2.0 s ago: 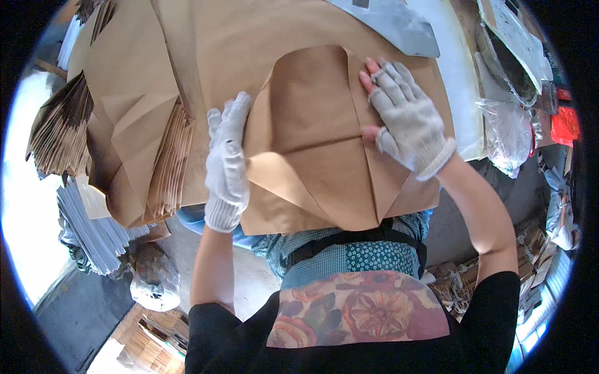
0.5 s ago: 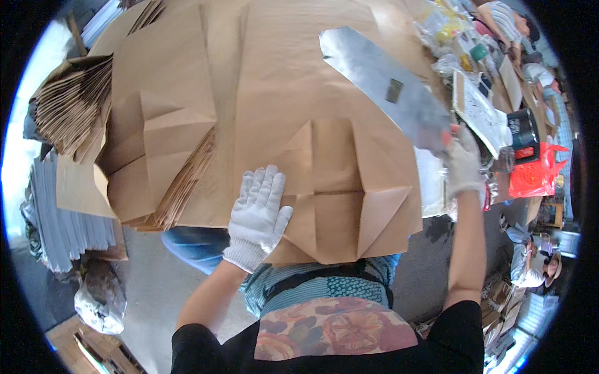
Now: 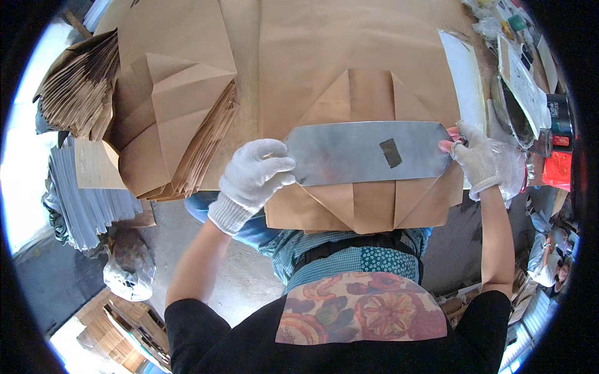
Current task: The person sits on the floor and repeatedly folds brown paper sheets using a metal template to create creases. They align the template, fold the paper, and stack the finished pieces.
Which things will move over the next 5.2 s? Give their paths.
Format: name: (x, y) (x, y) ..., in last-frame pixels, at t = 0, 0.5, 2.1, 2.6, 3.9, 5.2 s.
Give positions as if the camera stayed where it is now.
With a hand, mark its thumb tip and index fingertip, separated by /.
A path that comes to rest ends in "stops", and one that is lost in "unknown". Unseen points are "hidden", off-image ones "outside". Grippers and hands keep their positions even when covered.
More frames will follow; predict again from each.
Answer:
flat metal template: (367, 151) (363, 151) (392, 57) stops
brown paper bag: (356, 98) (356, 98) (362, 93) (377, 95) (168, 63) (174, 48)
brown paper bag: hidden hidden hidden hidden (343, 68) (355, 88)
left hand: (288, 181)/(288, 165) (313, 198)/(324, 179) (349, 175)/(360, 166) (362, 144)/(364, 120) (96, 127)/(106, 134) (257, 165)/(266, 152)
right hand: (447, 144)/(451, 132) (439, 129)/(436, 119) (417, 157)/(411, 131) (367, 132)/(366, 107) (470, 119)/(475, 93) (488, 147)/(489, 140)

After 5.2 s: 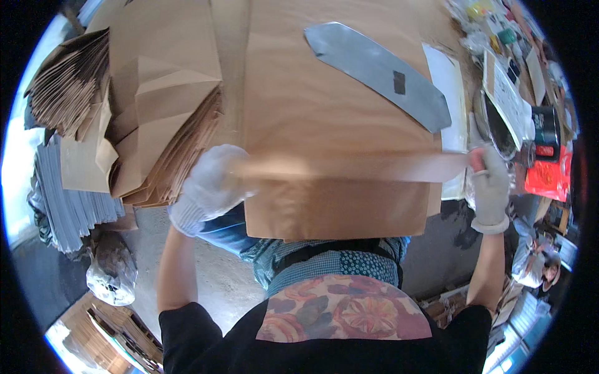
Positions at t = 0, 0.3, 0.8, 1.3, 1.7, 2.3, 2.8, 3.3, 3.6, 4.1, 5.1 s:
brown paper bag: (337, 103) (337, 90) (332, 96) (341, 83) (352, 64) (380, 93) (397, 127) (379, 110) (395, 118) (372, 123) (352, 122)
left hand: (239, 176)/(249, 164) (262, 137)/(251, 156) (312, 140)/(306, 114) (281, 123)/(279, 111) (319, 108)/(327, 78) (333, 194)/(354, 162) (352, 219)/(354, 199) (386, 181)/(387, 158) (405, 184)/(405, 178) (353, 196)/(338, 177) (380, 100)/(367, 73)
right hand: (466, 160)/(468, 153) (441, 130)/(445, 125) (431, 130)/(439, 118) (400, 123)/(407, 102) (420, 117)/(432, 104) (394, 186)/(398, 181) (448, 145)/(445, 137) (418, 182)/(424, 158) (423, 182)/(423, 157) (411, 186)/(415, 159) (380, 177)/(397, 137)

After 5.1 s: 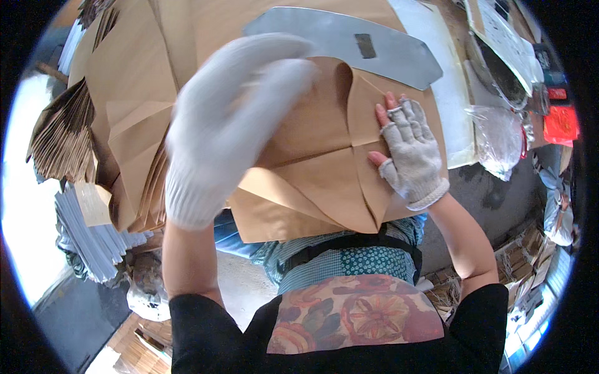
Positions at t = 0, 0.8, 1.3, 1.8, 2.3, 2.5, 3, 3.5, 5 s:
flat metal template: (346, 43) (346, 43) (334, 25) (375, 56) (333, 150) (325, 155) (324, 153) (324, 135) (324, 135)
brown paper bag: (304, 108) (306, 105) (268, 103) (268, 103) (268, 103) (268, 103) (268, 103) (309, 119) (311, 97)
left hand: (301, 78)/(297, 49) (282, 149)/(253, 111) (310, 131)/(283, 89) (276, 188)/(258, 155) (258, 193)/(253, 179) (255, 196)/(250, 185) (288, 205)/(290, 192) (294, 177)/(279, 141) (312, 143)/(307, 119)
right hand: (372, 156)/(380, 107) (354, 235)/(335, 229) (380, 74)/(375, 50) (480, 84)/(478, 70) (424, 124)/(425, 111) (422, 124)/(427, 112) (411, 134)/(403, 113) (395, 159)/(388, 118) (332, 127)/(318, 104)

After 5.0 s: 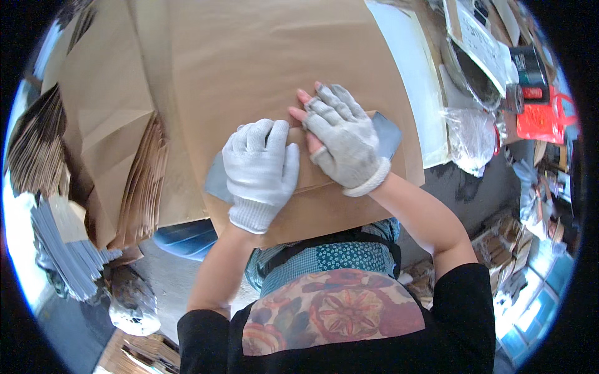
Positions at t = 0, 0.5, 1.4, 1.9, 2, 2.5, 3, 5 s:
flat metal template: (301, 157) (297, 151) (311, 42) stops
brown paper bag: (290, 103) (269, 99) (118, 115) (104, 120) stops
brown paper bag: hidden hidden (268, 76) (278, 77) (283, 74) (289, 79) (292, 83) (282, 100)
left hand: (290, 149)/(286, 125) (188, 194)/(211, 184) (78, 198)/(86, 203) (210, 195)/(206, 188) (210, 169)/(205, 175) (220, 133)/(208, 116) (266, 120)/(246, 109) (335, 161)/(348, 135)
right hand: (311, 132)/(297, 110) (384, 149)/(380, 114) (396, 177)/(394, 138) (444, 121)/(444, 120) (450, 91)/(446, 89) (397, 88)/(400, 84) (265, 130)/(256, 105) (382, 162)/(385, 132)

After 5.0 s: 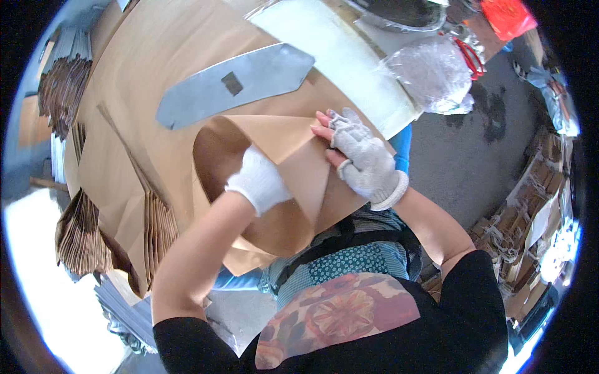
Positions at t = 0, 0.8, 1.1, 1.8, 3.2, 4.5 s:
flat metal template: (234, 85) (234, 85) (234, 85) (234, 85) (263, 184) (250, 180)
brown paper bag: (234, 140) (246, 159) (246, 152) (243, 152) (230, 150) (231, 151)
left hand: (301, 170)/(305, 140) (251, 128)/(238, 131) (168, 208)/(178, 176) (236, 192)/(202, 171) (232, 236)/(221, 227) (234, 190)/(210, 166)
right hand: (333, 154)/(316, 126) (319, 192)/(292, 164) (297, 166)/(277, 120) (315, 243)/(301, 243) (349, 112)/(341, 100) (323, 149)/(283, 99)

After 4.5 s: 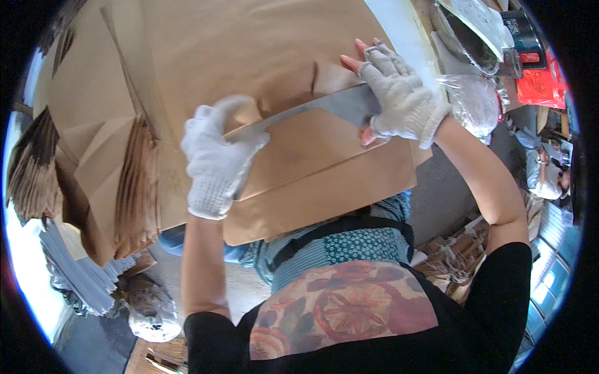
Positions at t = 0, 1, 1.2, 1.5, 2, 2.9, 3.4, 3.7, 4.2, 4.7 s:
flat metal template: (304, 114) (304, 114) (304, 114) (302, 135) (314, 74) (306, 3) stops
brown paper bag: (276, 93) (282, 69) (282, 69) (282, 69) (207, 109) (81, 142) stops
brown paper bag: hidden hidden hidden hidden hidden (275, 75) (254, 54) (273, 58) (255, 64) (260, 38)
left hand: (258, 140)/(239, 103) (289, 141)/(278, 114) (282, 138)/(272, 113) (212, 182)/(199, 161) (131, 157)/(145, 165) (108, 239)/(92, 233) (201, 145)/(201, 170) (208, 133)/(196, 131) (256, 109)/(234, 102) (240, 94)/(234, 69)
right hand: (366, 127)/(350, 64) (292, 124)/(278, 98) (301, 121)/(283, 97) (378, 97)/(374, 78) (395, 44)/(391, 37) (422, 182)/(414, 158) (422, 52)/(419, 50) (391, 57)/(394, 51) (303, 82)/(288, 54) (381, 60)/(383, 43)

